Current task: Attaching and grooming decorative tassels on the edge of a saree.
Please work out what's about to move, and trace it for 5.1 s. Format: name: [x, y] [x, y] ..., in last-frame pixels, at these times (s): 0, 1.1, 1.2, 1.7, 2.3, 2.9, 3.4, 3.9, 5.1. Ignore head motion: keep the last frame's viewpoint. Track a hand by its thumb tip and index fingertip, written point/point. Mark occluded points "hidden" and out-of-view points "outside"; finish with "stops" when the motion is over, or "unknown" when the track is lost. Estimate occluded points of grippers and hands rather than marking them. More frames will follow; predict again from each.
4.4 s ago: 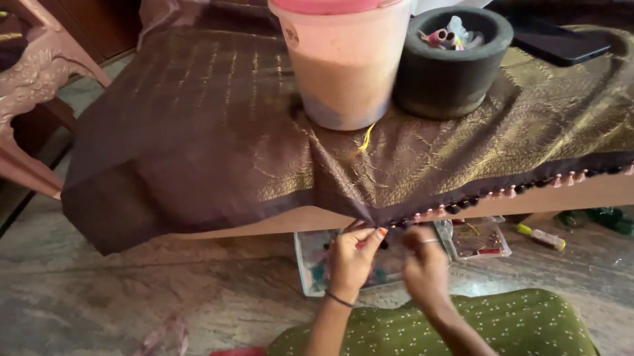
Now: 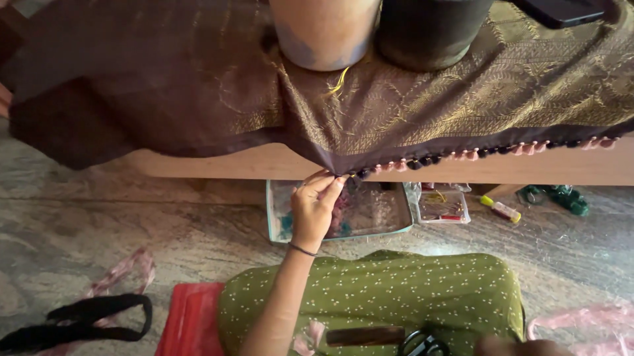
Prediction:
left hand: [341, 181]/[340, 175] [344, 188]/[344, 188] [344, 188]/[342, 187] [340, 188]/[345, 185] [342, 188]/[342, 187] [339, 187]/[344, 187] [342, 186]/[340, 184] stops

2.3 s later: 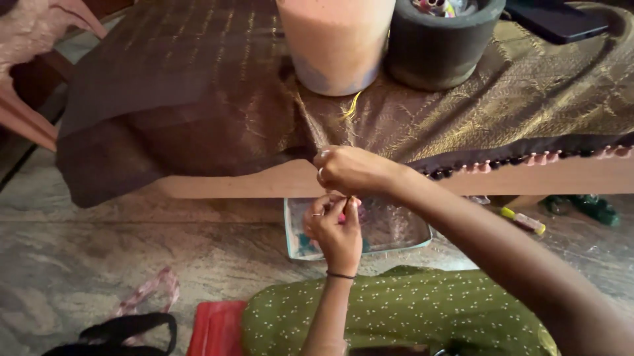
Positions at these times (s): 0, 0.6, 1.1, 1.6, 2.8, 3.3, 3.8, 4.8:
left hand: [355, 202]/[355, 201] [352, 201]/[357, 201] [355, 200]/[353, 198] [346, 201]/[351, 204] [355, 199]/[352, 201] [345, 192]/[345, 190] [351, 197]/[348, 194] [346, 183]/[345, 184]
right hand: [333, 191]/[332, 184] [363, 207]/[359, 200] [335, 188]/[340, 181] [356, 209]/[354, 202] [363, 193]/[359, 193] [367, 195]/[364, 195] [361, 198]/[361, 190] [373, 194]/[373, 194]

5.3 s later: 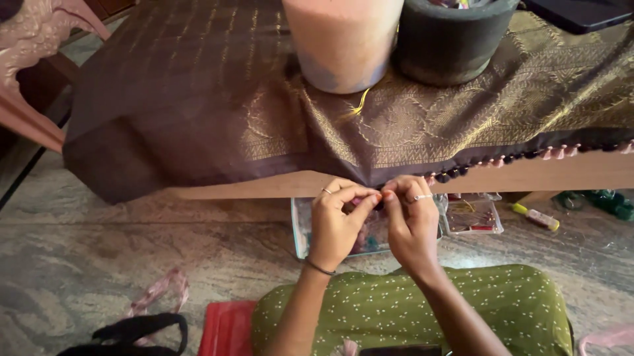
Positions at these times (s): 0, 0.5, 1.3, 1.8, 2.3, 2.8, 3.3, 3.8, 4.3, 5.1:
brown and gold saree: [332, 113] [333, 110] [336, 119] [334, 123] [340, 122] [339, 121] [340, 123] [342, 124] [340, 123] [348, 124]
black-handled scissors: hidden hidden outside hidden hidden hidden [449, 280] [438, 269] [464, 262] [462, 231]
dark tassel: [379, 202] [377, 191] [383, 197] [381, 202] [368, 197] [370, 203] [366, 200] [365, 202] [368, 189] [372, 207]
left hand: [374, 195]/[373, 192] [369, 184]/[364, 182] [365, 181]/[367, 188] [363, 179]/[369, 198] [365, 203]/[359, 187] [360, 198]/[355, 203] [351, 203]/[357, 205] [355, 206]/[358, 209] [359, 184]/[357, 182] [368, 212]/[377, 218]
right hand: [390, 193]/[388, 192] [381, 186]/[379, 178] [400, 180]/[402, 178] [390, 183]/[391, 183] outside outside [471, 319]/[469, 317] [458, 301]/[461, 304] [481, 289]/[485, 293] [479, 268]/[493, 256]

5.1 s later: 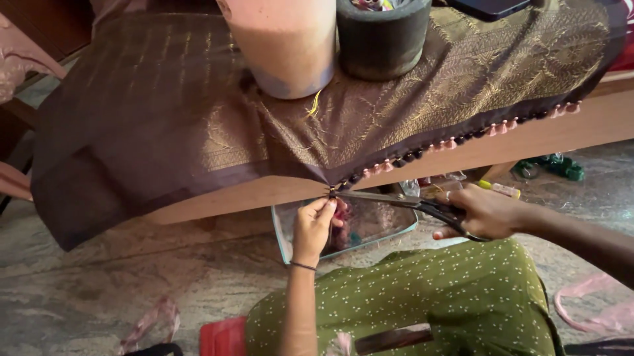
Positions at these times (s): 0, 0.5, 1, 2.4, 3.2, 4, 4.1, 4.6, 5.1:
dark tassel: [332, 193] [331, 191] [328, 171] [328, 171] [329, 181] [331, 186] [329, 187] [332, 184] [338, 186]
left hand: [333, 200]/[343, 205] [332, 201]/[337, 203] [326, 198]/[328, 199] [318, 206]/[309, 212] [320, 176]/[324, 179] [343, 185]/[348, 182] [342, 184]/[345, 182] [342, 187]/[344, 177] [353, 182]/[366, 180]
right hand: [439, 236]/[453, 223] [428, 232]/[446, 217] [431, 237]/[442, 227] [499, 298]/[507, 302] [367, 175]/[368, 171] [413, 153]/[405, 154] [409, 154]/[404, 156] [362, 199]/[366, 189] [384, 352]/[376, 343]

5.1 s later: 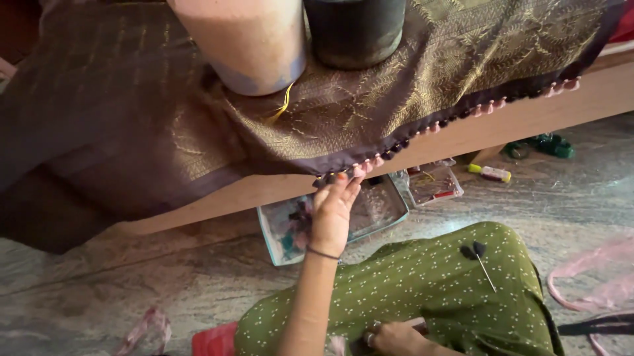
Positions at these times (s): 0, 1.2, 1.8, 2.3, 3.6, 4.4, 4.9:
brown and gold saree: [277, 117] hidden hidden hidden [258, 110] stops
dark tassel: [319, 183] hidden hidden hidden [283, 158] stops
pink tassel: hidden hidden [365, 353] [352, 355] [378, 225] [356, 220] hidden
thin metal needle: hidden hidden hidden hidden [379, 208] [361, 209] hidden
left hand: [335, 177]/[348, 174] [244, 218]/[246, 200] [305, 318]/[309, 312] [306, 324]/[306, 317] [360, 213]/[365, 208] [340, 221]/[344, 226] [296, 162]/[290, 159]
right hand: [381, 344]/[373, 336] [368, 278]/[365, 274] [391, 350]/[382, 348] outside [374, 196]/[374, 193] [364, 185]/[363, 185] [334, 179]/[331, 180]

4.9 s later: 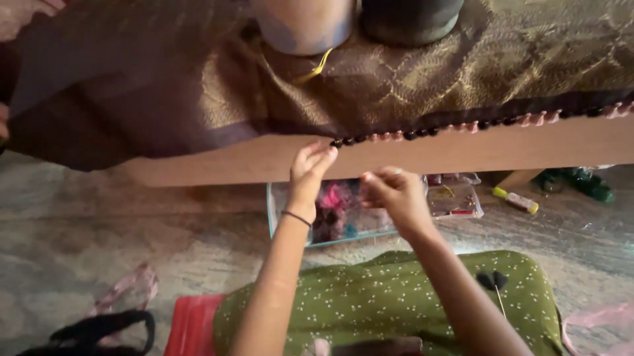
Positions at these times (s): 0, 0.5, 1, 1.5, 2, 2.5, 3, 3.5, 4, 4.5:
brown and gold saree: [312, 79] [304, 81] [297, 74] [297, 75] [297, 74] [304, 74] [294, 80] [307, 82] [308, 82] [313, 83]
pink tassel: hidden hidden hidden hidden hidden hidden [335, 179] [345, 157] [346, 157] [342, 165]
left hand: [332, 152]/[326, 148] [320, 156]/[321, 160] [317, 154]/[317, 159] [317, 154]/[318, 159] [307, 146]/[309, 155] [323, 139]/[325, 160] [328, 164]/[340, 162] [337, 164]/[351, 158] [341, 161]/[348, 150] [310, 175]/[330, 154]
right hand: [369, 177]/[364, 178] [336, 171]/[334, 170] [330, 170]/[329, 172] [331, 167]/[330, 167] [320, 159]/[322, 147] [323, 162]/[322, 159] [341, 141]/[339, 133] [352, 126]/[352, 124] [365, 131]/[366, 128] [432, 316]/[434, 315]

